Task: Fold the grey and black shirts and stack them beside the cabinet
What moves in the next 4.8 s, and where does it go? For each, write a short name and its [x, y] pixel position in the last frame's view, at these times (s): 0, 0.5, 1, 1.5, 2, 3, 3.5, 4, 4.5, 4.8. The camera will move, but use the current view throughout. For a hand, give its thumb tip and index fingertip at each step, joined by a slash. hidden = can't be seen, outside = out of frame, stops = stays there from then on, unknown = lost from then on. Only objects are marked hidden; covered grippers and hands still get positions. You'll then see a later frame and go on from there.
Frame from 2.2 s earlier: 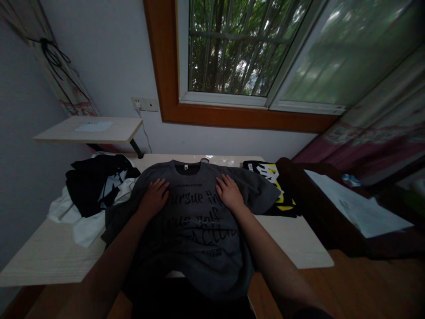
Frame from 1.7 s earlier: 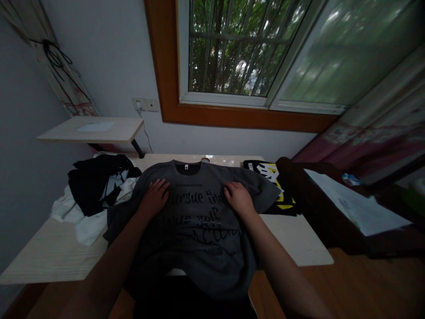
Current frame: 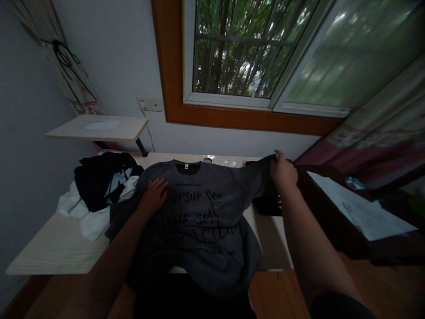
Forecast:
grey T-shirt with black lettering: [195, 221] [194, 221] [194, 221] [194, 221] [194, 223] [193, 202] [192, 197] [192, 197] [193, 189] [193, 184]
left hand: [166, 191]/[168, 184] [166, 191]/[168, 184] [166, 192]/[169, 185] [163, 207]/[167, 198] [132, 217]/[130, 201] [158, 176]/[161, 169] [156, 183]/[159, 172] [155, 197]/[158, 191] [157, 184]/[160, 177] [159, 177]/[162, 171]
right hand: [271, 161]/[278, 153] [233, 189]/[231, 184] [229, 200]/[226, 192] [236, 205]/[233, 200] [237, 206]/[237, 200] [228, 180]/[227, 177] [228, 183]/[227, 176] [232, 195]/[229, 186] [228, 182]/[227, 174] [227, 175]/[226, 168]

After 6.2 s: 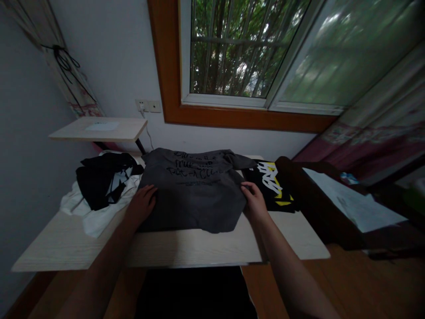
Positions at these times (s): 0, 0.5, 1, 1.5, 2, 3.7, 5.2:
grey T-shirt with black lettering: [193, 183] [194, 185] [194, 185] [194, 186] [194, 189] [192, 194] [192, 195]
left hand: [154, 197]/[157, 189] [154, 197]/[157, 190] [154, 198]/[157, 190] [163, 221]/[164, 213] [140, 235]/[146, 233] [126, 206]/[128, 197] [154, 191]/[156, 183]
right hand: [243, 187]/[243, 184] [248, 190]/[249, 183] [243, 204]/[241, 192] [251, 207]/[249, 202] [252, 216]/[251, 210] [227, 201]/[228, 192] [230, 187]/[231, 180]

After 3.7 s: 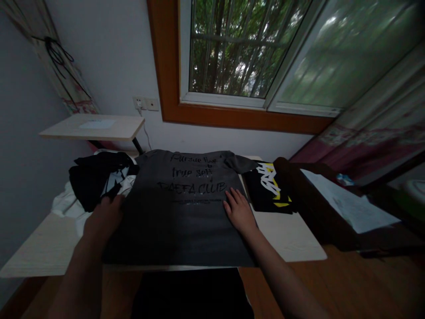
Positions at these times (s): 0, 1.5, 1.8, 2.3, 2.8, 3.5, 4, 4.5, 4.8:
grey T-shirt with black lettering: [190, 195] [190, 196] [190, 196] [191, 196] [190, 196] [189, 205] [189, 208] [190, 210] [189, 220]
left hand: [122, 208]/[124, 198] [152, 192]/[153, 183] [146, 193]/[150, 188] [138, 196]/[142, 190] [136, 200]/[143, 191] [123, 224]/[139, 217] [157, 211]/[159, 203] [163, 219]/[169, 218] [160, 247]/[164, 244]
right hand: [226, 202]/[227, 192] [229, 187]/[229, 181] [231, 189]/[231, 183] [233, 189]/[233, 184] [232, 189]/[232, 185] [236, 201]/[235, 198] [222, 196]/[223, 192] [213, 200]/[210, 201] [217, 220]/[215, 223]

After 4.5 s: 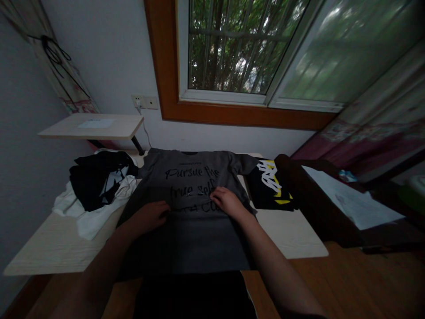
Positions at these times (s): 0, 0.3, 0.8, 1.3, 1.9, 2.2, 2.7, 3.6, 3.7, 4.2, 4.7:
grey T-shirt with black lettering: [190, 208] [189, 218] [189, 220] [189, 220] [189, 221] [188, 223] [188, 230] [189, 229] [188, 228] [189, 225] [191, 225]
left hand: [163, 218]/[170, 216] [160, 245]/[165, 242] [168, 203]/[171, 199] [154, 202]/[155, 193] [146, 205]/[147, 200] [142, 212]/[144, 208] [144, 202]/[146, 201] [155, 170]/[155, 172] [154, 168]/[154, 170] [165, 167]/[165, 165] [177, 179]/[177, 175]
right hand: [213, 198]/[210, 199] [217, 217]/[215, 220] [220, 196]/[216, 191] [233, 194]/[231, 185] [236, 196]/[234, 190] [241, 203]/[238, 197] [239, 195]/[239, 195] [217, 168]/[218, 169] [217, 168]/[218, 168] [234, 168]/[240, 171] [246, 176]/[250, 178]

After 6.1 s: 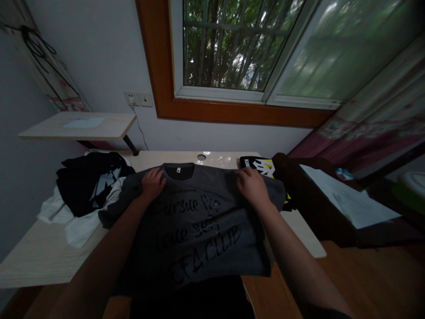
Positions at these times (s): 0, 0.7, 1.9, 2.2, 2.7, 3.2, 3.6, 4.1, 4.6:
grey T-shirt with black lettering: [189, 230] [186, 223] [186, 221] [187, 220] [187, 221] [187, 219] [187, 216] stops
left hand: [164, 178]/[164, 171] [165, 172]/[163, 165] [167, 180]/[168, 172] [162, 190]/[160, 182] [154, 193]/[150, 185] [156, 180]/[154, 173] [157, 175]/[155, 168] [159, 170]/[156, 164] [157, 179]/[160, 172]
right hand: [239, 179]/[236, 173] [206, 171]/[207, 164] [211, 179]/[210, 171] [217, 189]/[217, 181] [223, 186]/[225, 179] [224, 180]/[227, 174] [224, 178]/[227, 172] [224, 177]/[226, 171] [225, 188]/[224, 180]

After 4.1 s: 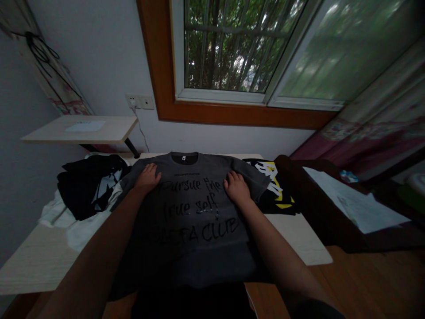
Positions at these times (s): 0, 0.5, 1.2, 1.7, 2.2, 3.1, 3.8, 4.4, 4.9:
left hand: [160, 173]/[157, 166] [158, 182]/[161, 175] [148, 202]/[154, 194] [148, 203]/[153, 194] [148, 203]/[153, 195] [147, 203]/[153, 195] [148, 203]/[154, 194] [159, 199]/[164, 192] [168, 192]/[172, 186]
right hand: [226, 180]/[228, 173] [227, 191]/[226, 183] [224, 220]/[222, 204] [253, 191]/[254, 183] [256, 174]/[266, 164] [223, 171]/[219, 161] [239, 203]/[242, 197] [248, 199]/[247, 198] [244, 194]/[241, 187]

